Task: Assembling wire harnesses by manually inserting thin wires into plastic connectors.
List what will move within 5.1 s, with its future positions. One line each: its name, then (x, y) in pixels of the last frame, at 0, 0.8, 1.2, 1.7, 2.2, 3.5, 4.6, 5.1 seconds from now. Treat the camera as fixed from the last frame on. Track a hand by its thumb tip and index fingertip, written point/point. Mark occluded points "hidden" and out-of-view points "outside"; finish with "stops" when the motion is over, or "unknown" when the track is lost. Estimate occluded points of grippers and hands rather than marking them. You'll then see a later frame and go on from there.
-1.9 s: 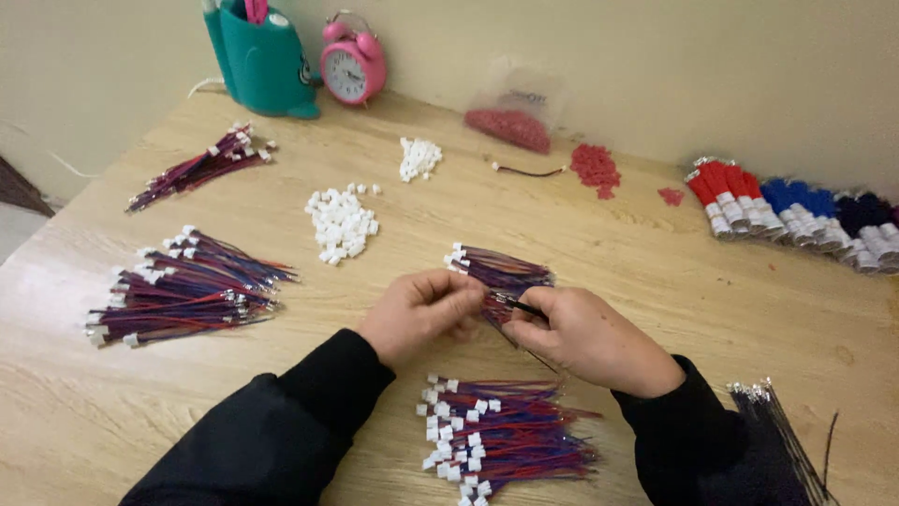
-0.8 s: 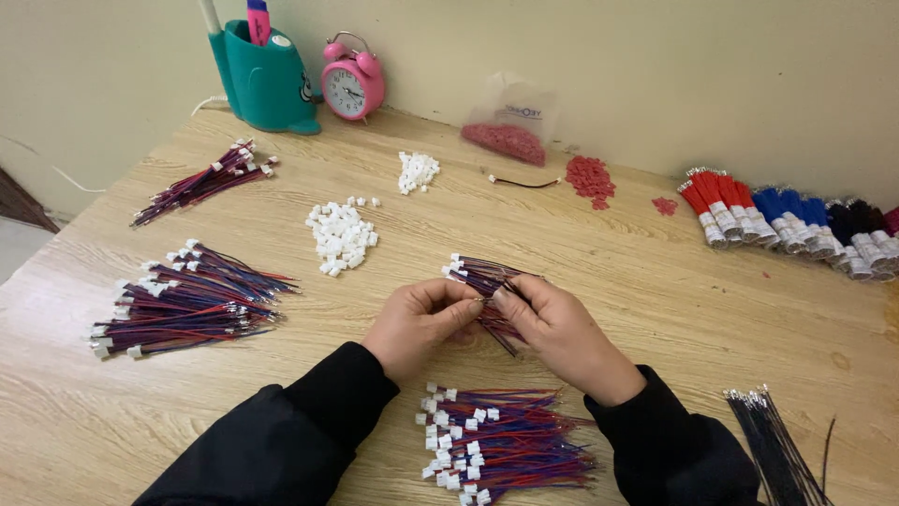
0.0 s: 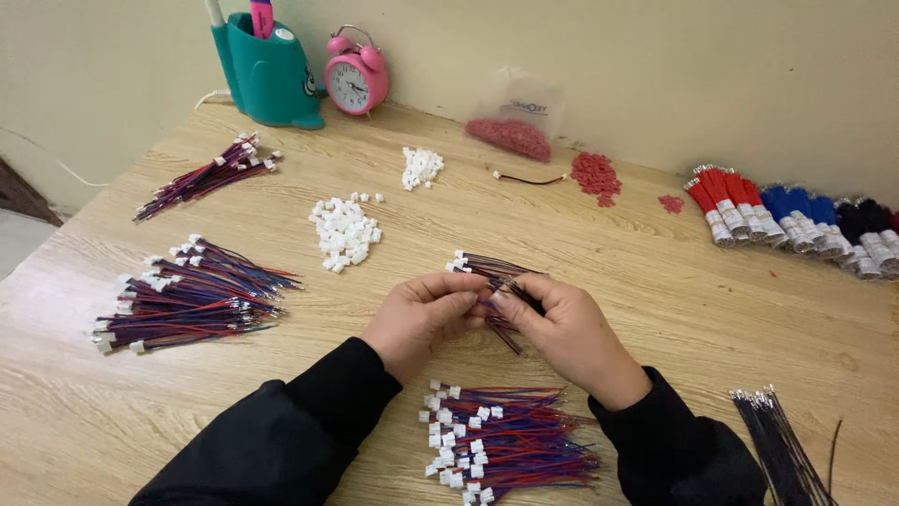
small bunch of black wires: (525, 295) (528, 296) (520, 298) (521, 298) (517, 301) (596, 251) (510, 336) (516, 299)
red and blue wire harness with white connector: hidden hidden hidden hidden hidden hidden (513, 375) (506, 339)
left hand: (475, 297)/(483, 282) (473, 302)/(478, 281) (474, 304)/(476, 279) (474, 302)/(477, 279) (477, 301)/(477, 279) (466, 294)/(466, 281) (475, 286)/(495, 297) (483, 320)/(488, 311)
right hand: (497, 292)/(489, 299) (507, 295)/(504, 300) (501, 309)/(500, 304) (501, 303)/(502, 304) (496, 305)/(497, 308) (571, 253)/(559, 273) (488, 345)/(503, 355) (513, 306)/(509, 314)

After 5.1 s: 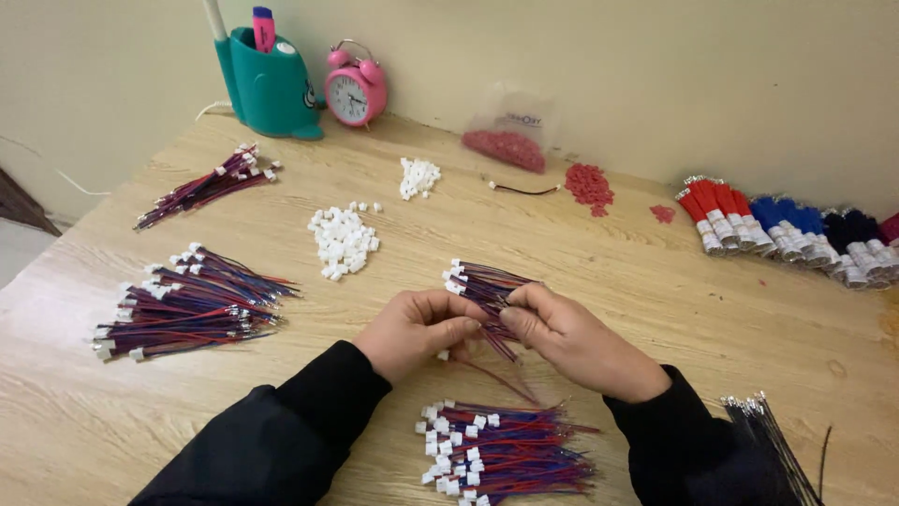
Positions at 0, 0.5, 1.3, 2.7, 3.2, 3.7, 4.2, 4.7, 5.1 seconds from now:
small bunch of black wires: (508, 305) (498, 312) (515, 308) (510, 308) (517, 289) (488, 311) (505, 296) (530, 277) (524, 290)
red and blue wire harness with white connector: (499, 344) (497, 335) (490, 331) (485, 316) (498, 287) (480, 291) hidden hidden hidden
red and blue wire harness with white connector: (485, 374) (494, 361) (478, 345) (473, 335) (458, 320) (468, 325) (484, 299) (487, 328) (484, 327)
left hand: (476, 326)/(482, 317) (484, 324)/(486, 316) (473, 317)/(475, 309) (471, 313)/(472, 294) (453, 300)/(451, 275) (469, 304)/(466, 279) (462, 286)/(466, 293) (469, 313)/(477, 302) (467, 307)/(470, 298)
right hand: (505, 312)/(502, 320) (500, 322)/(496, 328) (492, 323)/(489, 323) (486, 316)/(491, 316) (509, 289)/(503, 290) (473, 313)/(465, 318) (495, 308)/(501, 309) (520, 278)/(513, 289) (513, 290)/(506, 300)

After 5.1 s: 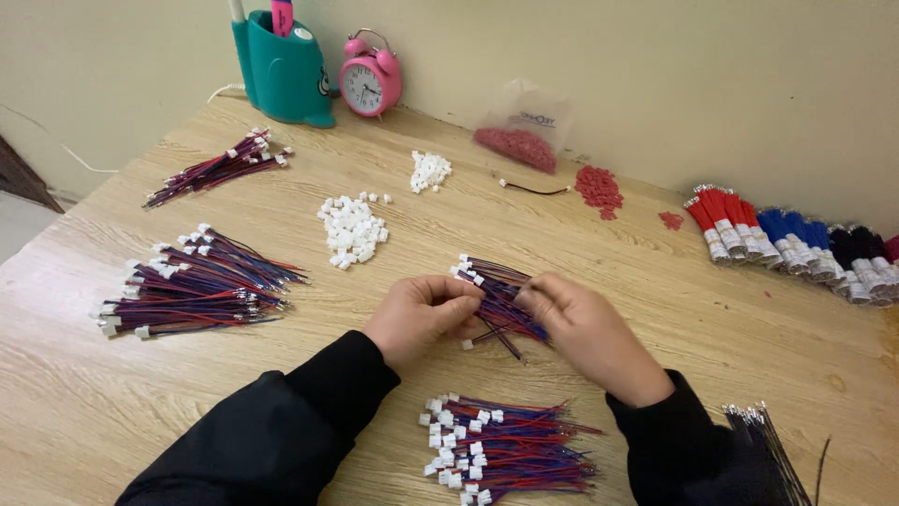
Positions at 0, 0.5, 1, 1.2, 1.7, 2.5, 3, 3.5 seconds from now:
small bunch of black wires: (535, 290) (533, 304) (533, 307) (528, 310) (525, 310) (521, 308) (627, 246) (629, 244)
left hand: (476, 304)/(479, 295) (477, 306)/(485, 295) (476, 308)/(485, 297) (477, 311)/(487, 298) (480, 313)/(488, 298) (484, 310)/(487, 292) (478, 306)/(489, 292) (490, 339)/(508, 281)
right hand: (525, 288)/(517, 298) (510, 305)/(501, 307) (507, 306)/(504, 308) (503, 310)/(499, 315) (505, 312)/(503, 318) (498, 309)/(498, 312) (610, 239)/(590, 249) (614, 245)/(594, 259)

